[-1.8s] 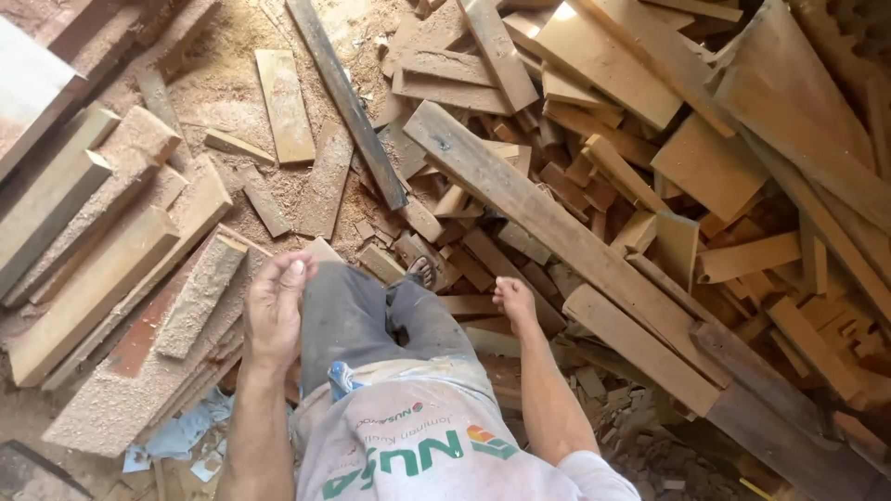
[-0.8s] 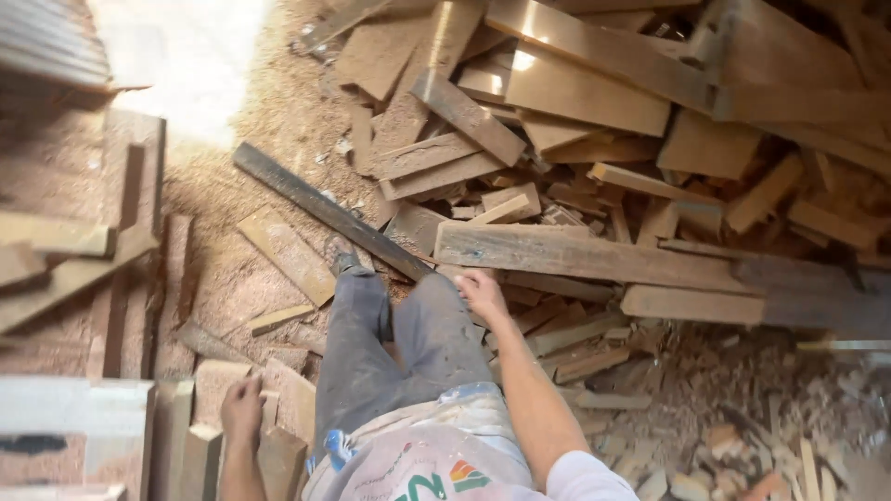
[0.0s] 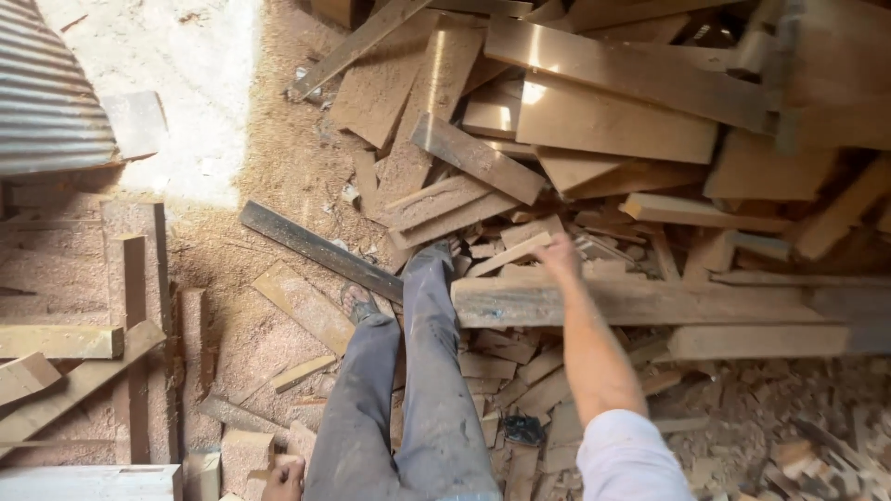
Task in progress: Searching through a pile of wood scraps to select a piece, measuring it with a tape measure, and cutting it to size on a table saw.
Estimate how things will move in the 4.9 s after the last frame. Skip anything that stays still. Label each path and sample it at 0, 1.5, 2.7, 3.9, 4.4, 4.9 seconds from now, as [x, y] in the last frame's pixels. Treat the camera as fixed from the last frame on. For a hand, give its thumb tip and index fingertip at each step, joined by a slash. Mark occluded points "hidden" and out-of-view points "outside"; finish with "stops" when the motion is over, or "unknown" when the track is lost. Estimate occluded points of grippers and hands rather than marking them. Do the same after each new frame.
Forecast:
long yellowish beam with one dark face: [329, 256] [329, 256] [333, 245] [366, 279] [349, 200] [335, 132]
left hand: [303, 460]/[305, 477] [352, 380]/[335, 388] [345, 400]/[332, 408] [278, 460]/[291, 464] [44, 310]/[89, 311] [137, 269]/[159, 288]
right hand: [532, 248]/[550, 240] [467, 167]/[494, 133] [325, 284]/[334, 261] [359, 341]/[381, 339] unknown

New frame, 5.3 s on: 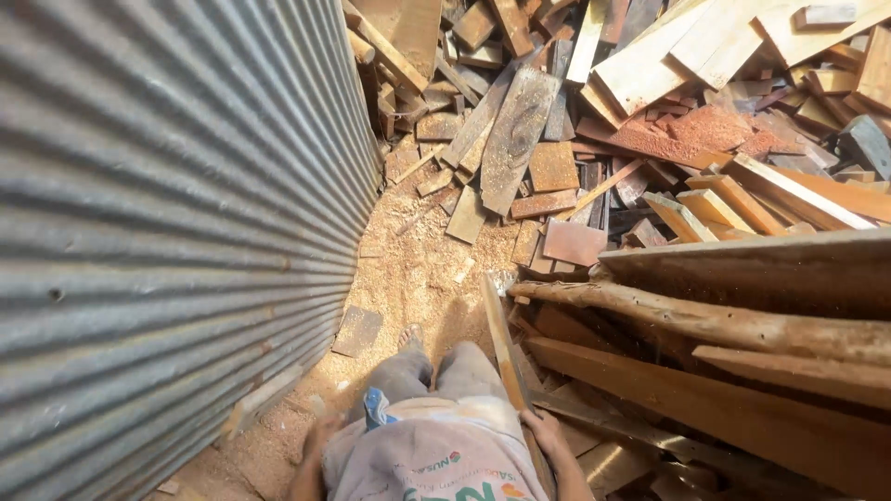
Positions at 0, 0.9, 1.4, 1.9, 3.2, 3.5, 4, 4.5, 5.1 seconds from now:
long yellowish beam with one dark face: [512, 379] [531, 256] [558, 97] outside outside outside outside outside outside
left hand: [344, 410]/[343, 420] [447, 142]/[438, 149] [433, 139]/[421, 144] [404, 127]/[399, 143] outside outside outside outside outside
right hand: [520, 412]/[519, 421] [534, 294]/[537, 314] unknown

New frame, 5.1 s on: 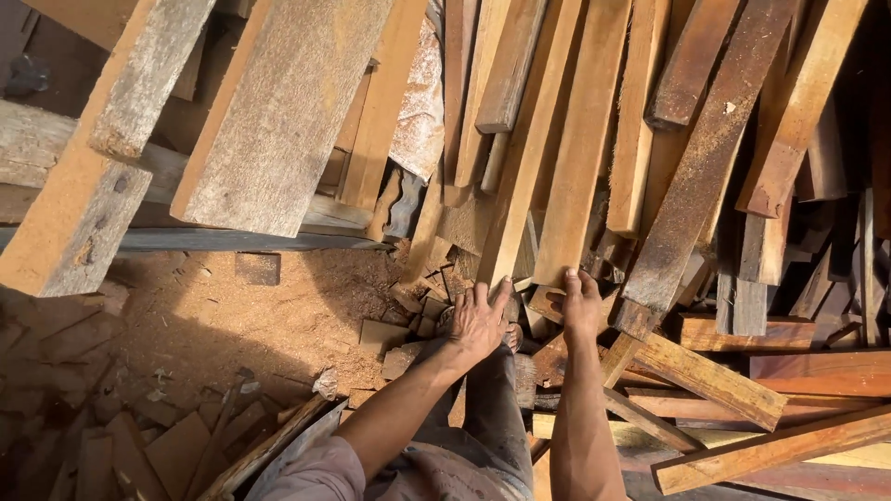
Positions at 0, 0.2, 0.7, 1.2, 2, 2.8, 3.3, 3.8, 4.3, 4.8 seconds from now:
long yellowish beam with one dark face: [536, 139] [540, 144] [530, 183] [579, 189] [561, 181] stops
flat orange-tan plank: [585, 139] [584, 137] [595, 187] stops
reddish-brown square beam: [457, 77] [457, 77] [457, 77] [454, 117] [454, 156] [492, 201] [576, 284] [574, 297] [555, 348] [545, 406]
left hand: [502, 322]/[506, 283] [499, 338]/[502, 293] [480, 264]/[471, 256] [457, 216]/[442, 204] [431, 305]/[431, 295] [472, 228]/[514, 244] [512, 273]/[513, 292] [521, 277]/[556, 292] [551, 330]/[578, 360] [556, 325]/[621, 411]
right hand: [570, 267]/[581, 273] [566, 288]/[556, 302] [482, 311]/[500, 301] [545, 321]/[564, 323] [487, 287]/[520, 272] [467, 382]/[507, 351] [533, 437]/[547, 454] [527, 466]/[562, 479] outside/[616, 500] [627, 497]/outside

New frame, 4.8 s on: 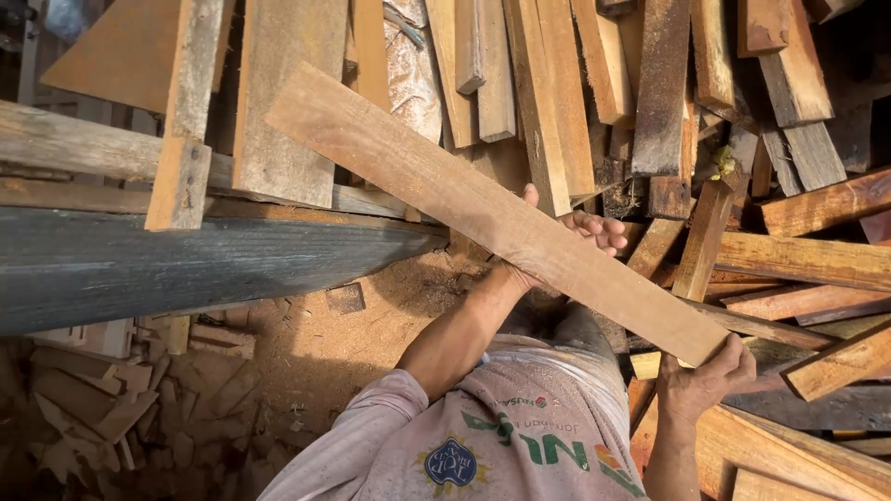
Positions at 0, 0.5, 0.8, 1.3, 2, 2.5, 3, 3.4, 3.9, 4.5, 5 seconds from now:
reddish-brown square beam: [494, 216] [453, 233] [467, 224] [498, 242] [604, 294] [592, 306] [573, 296] [586, 204] [558, 125] [546, 104] [546, 104]
thin pale tan plank: [452, 180] [452, 180] [452, 180] [452, 180] [452, 180] [452, 180] [452, 180] [452, 180] [452, 180] [447, 188] [435, 298]
left hand: [525, 187]/[594, 228] [476, 218]/[550, 225] [420, 255]/[465, 208] [451, 238]/[464, 242] [477, 267]/[492, 280] [484, 277]/[495, 300] [519, 258]/[522, 258] [589, 200]/[587, 205] [472, 276]/[468, 283] [455, 262]/[447, 262] [455, 461]/[433, 429]
right hand: [672, 341]/[732, 336] [648, 331]/[689, 287] [663, 313]/[686, 289] [756, 298]/[746, 292] [819, 357]/[820, 304] [762, 349]/[748, 314] [776, 373]/[770, 378] [710, 368]/[701, 366] [618, 272]/[621, 270] [498, 287]/[510, 286] [434, 300]/[449, 299]

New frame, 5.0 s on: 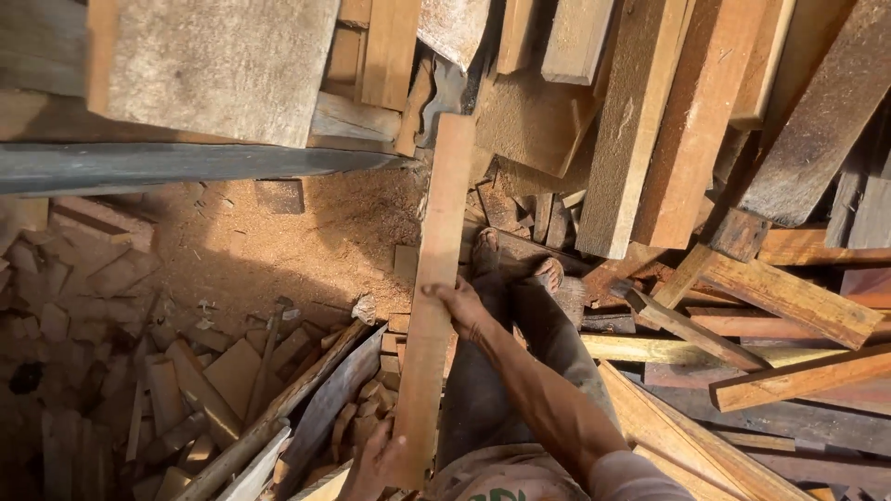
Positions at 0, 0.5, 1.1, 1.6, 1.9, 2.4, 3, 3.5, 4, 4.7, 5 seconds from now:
long yellowish beam with one dark face: [633, 122] [633, 122] [633, 122] [633, 122] [633, 122] [633, 122] [633, 122] [633, 122] [633, 122] outside [613, 1]
thin pale tan plank: [433, 299] [517, 238] [567, 182] [549, 193] [522, 179] [527, 148] outside hidden hidden hidden hidden
left hand: [409, 466]/[390, 430] [451, 379]/[450, 380] [478, 320]/[493, 308] [466, 309]/[472, 304] [436, 293]/[481, 330] [474, 343]/[491, 324] [494, 312]/[517, 250] unknown
right hand: [424, 287]/[437, 278] [512, 294]/[535, 270] [531, 250]/[523, 254] [539, 227]/[501, 225] [511, 205]/[482, 204] [535, 207]/[508, 192] [531, 166]/[548, 139] [523, 261]/[521, 249] [523, 272]/[537, 266] [581, 228]/[615, 226] [532, 222]/[563, 219]

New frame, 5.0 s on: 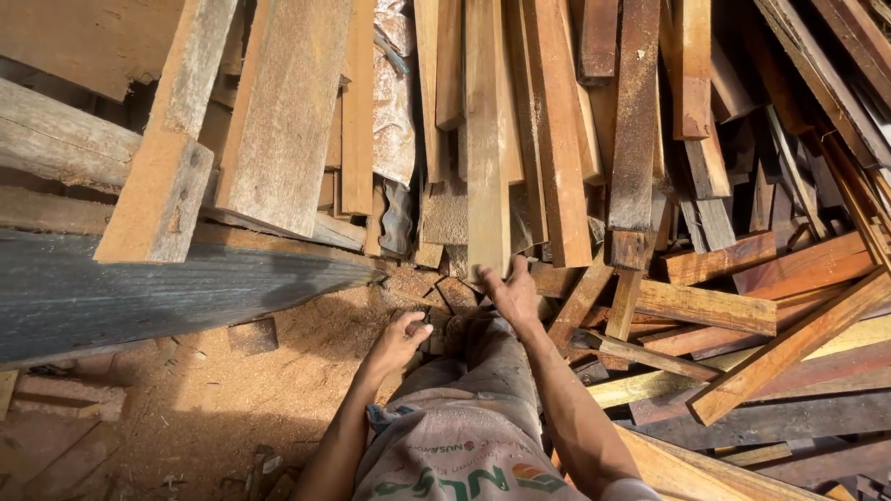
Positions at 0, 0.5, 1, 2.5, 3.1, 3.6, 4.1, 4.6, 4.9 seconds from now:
long yellowish beam with one dark face: [486, 132] [475, 116] [465, 82] [510, 132] [522, 114] [568, 140] [553, 172] [601, 160] [619, 131]
left hand: [427, 330]/[422, 318] [468, 272]/[453, 270] [448, 275]/[429, 267] [478, 294]/[468, 290] [482, 293]/[474, 294] [524, 268]/[488, 242] [483, 281]/[487, 282] [509, 248]/[506, 259] [552, 243]/[591, 260]
right hand: [478, 268]/[501, 265] [470, 285]/[469, 290] [451, 265]/[449, 273] [486, 295]/[481, 288] [483, 299]/[494, 298] [516, 370]/[529, 343] [487, 370]/[506, 356] [531, 375]/[558, 359] [600, 371]/[637, 351]

